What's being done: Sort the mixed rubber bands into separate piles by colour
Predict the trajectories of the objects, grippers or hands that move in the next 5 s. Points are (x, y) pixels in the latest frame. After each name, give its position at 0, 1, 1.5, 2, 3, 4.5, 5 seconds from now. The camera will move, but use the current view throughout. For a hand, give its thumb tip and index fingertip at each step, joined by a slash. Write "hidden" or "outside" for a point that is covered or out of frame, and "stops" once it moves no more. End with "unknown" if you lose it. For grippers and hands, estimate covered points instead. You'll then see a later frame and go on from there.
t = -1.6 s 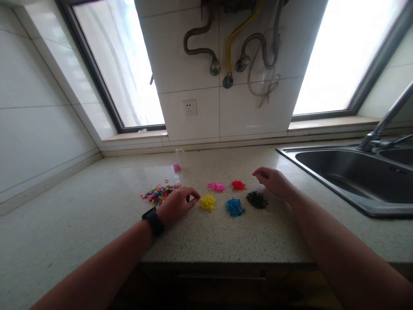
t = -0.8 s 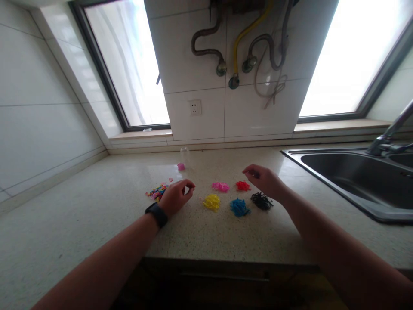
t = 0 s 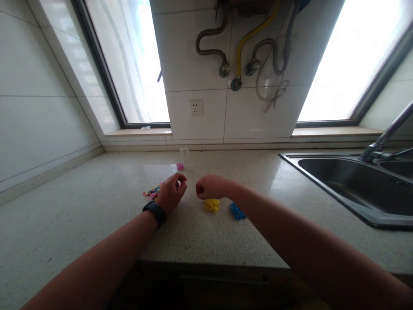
red rubber band: hidden (250, 175) (233, 179) (230, 181) hidden hidden hidden
blue rubber band: hidden hidden hidden hidden hidden (195, 173) (209, 182)
left hand: (184, 183)/(186, 182) (186, 183)/(184, 182) (185, 183)/(184, 181) (184, 180)/(183, 180) (171, 182)/(172, 184) (193, 177)/(191, 178) (207, 186)/(205, 187)
right hand: (202, 196)/(199, 197) (251, 170)/(251, 175) (233, 174)/(232, 175) (232, 180)/(229, 180) (256, 168)/(254, 170) (253, 172)/(251, 173) (252, 172)/(250, 174)

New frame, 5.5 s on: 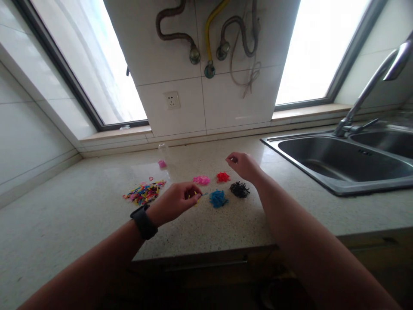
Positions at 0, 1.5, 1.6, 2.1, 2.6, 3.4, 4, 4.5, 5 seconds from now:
red rubber band: hidden hidden hidden hidden hidden (165, 181) (192, 162) (210, 162) (211, 157)
left hand: (201, 196)/(202, 198) (149, 179)/(150, 180) (147, 178)/(148, 180) (135, 175)/(136, 177) (136, 175)/(137, 177) (137, 176)/(138, 178) (137, 176)/(137, 178) stops
right hand: (228, 160)/(227, 162) (223, 166)/(224, 167) (222, 167)/(222, 168) (184, 175)/(184, 176) (168, 180)/(168, 180) (167, 183)/(169, 182) (195, 161)/(196, 163) (212, 162)/(212, 164) (213, 159)/(213, 161)

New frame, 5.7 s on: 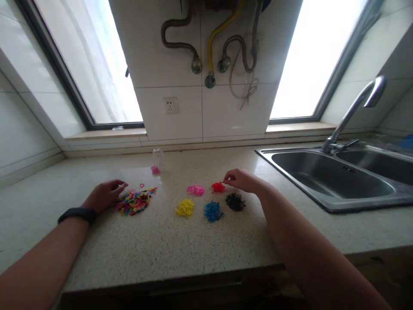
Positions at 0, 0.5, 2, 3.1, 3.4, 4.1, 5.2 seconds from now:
yellow rubber band: hidden hidden hidden (191, 197) (198, 197) (209, 199) hidden

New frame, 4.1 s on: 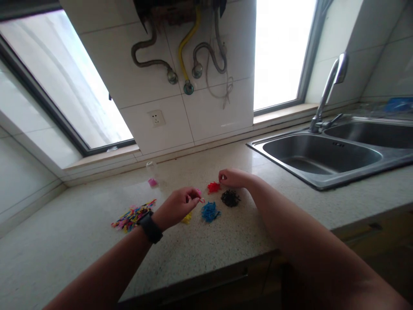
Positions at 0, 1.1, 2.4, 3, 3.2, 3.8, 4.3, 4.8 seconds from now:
red rubber band: hidden hidden hidden hidden hidden (155, 199) (179, 180) (218, 168)
left hand: (200, 199)/(200, 201) (200, 203)/(201, 204) (186, 250)/(185, 249) (186, 249)/(186, 248) (186, 249)/(186, 249) (187, 249)/(186, 249) stops
right hand: (222, 182)/(220, 182) (217, 181)/(220, 181) (197, 180)/(198, 182) (157, 200)/(156, 198) (156, 198)/(158, 197) (157, 200)/(159, 199) (181, 180)/(182, 180) (219, 168)/(220, 169)

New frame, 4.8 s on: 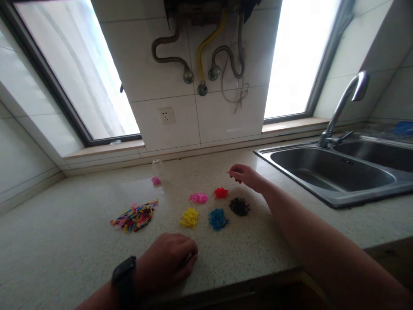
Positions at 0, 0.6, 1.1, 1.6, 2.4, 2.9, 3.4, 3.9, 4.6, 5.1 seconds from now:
red rubber band: (228, 173) (221, 173) (222, 173) (222, 176) (224, 190) hidden hidden hidden hidden hidden
left hand: (193, 258)/(193, 262) (193, 257)/(193, 263) (193, 257)/(193, 263) (193, 258)/(193, 263) (193, 258)/(193, 263) (193, 258)/(193, 261) (191, 258)/(192, 259) (150, 202)/(153, 197) (150, 202)/(149, 203) (149, 202)/(148, 203)
right hand: (229, 174)/(230, 175) (224, 177)/(225, 176) (225, 177)/(226, 176) (225, 178)/(225, 178) (227, 194)/(226, 193) (230, 188)/(230, 189) stops

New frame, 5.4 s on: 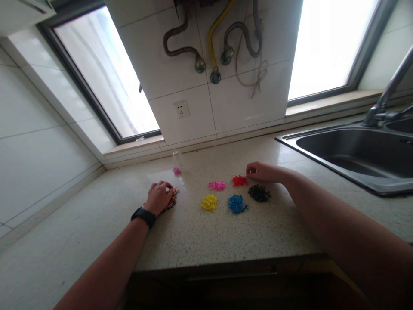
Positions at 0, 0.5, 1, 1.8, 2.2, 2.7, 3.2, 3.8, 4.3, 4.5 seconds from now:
yellow rubber band: hidden hidden hidden (194, 189) (204, 196) (199, 203) hidden hidden hidden hidden
left hand: (172, 188)/(172, 190) (171, 188)/(172, 188) (173, 190)/(173, 188) (193, 189)/(194, 186) (201, 195)/(203, 191) (197, 202)/(199, 201) (198, 207)/(200, 208) (148, 186)/(151, 191) stops
right hand: (248, 176)/(248, 176) (248, 177)/(248, 176) (248, 176)/(248, 176) (248, 176)/(248, 176) (248, 176)/(248, 176) (248, 176)/(248, 176) (248, 177)/(248, 176) (247, 176)/(248, 176) (235, 169)/(235, 169) (210, 178)/(210, 179)

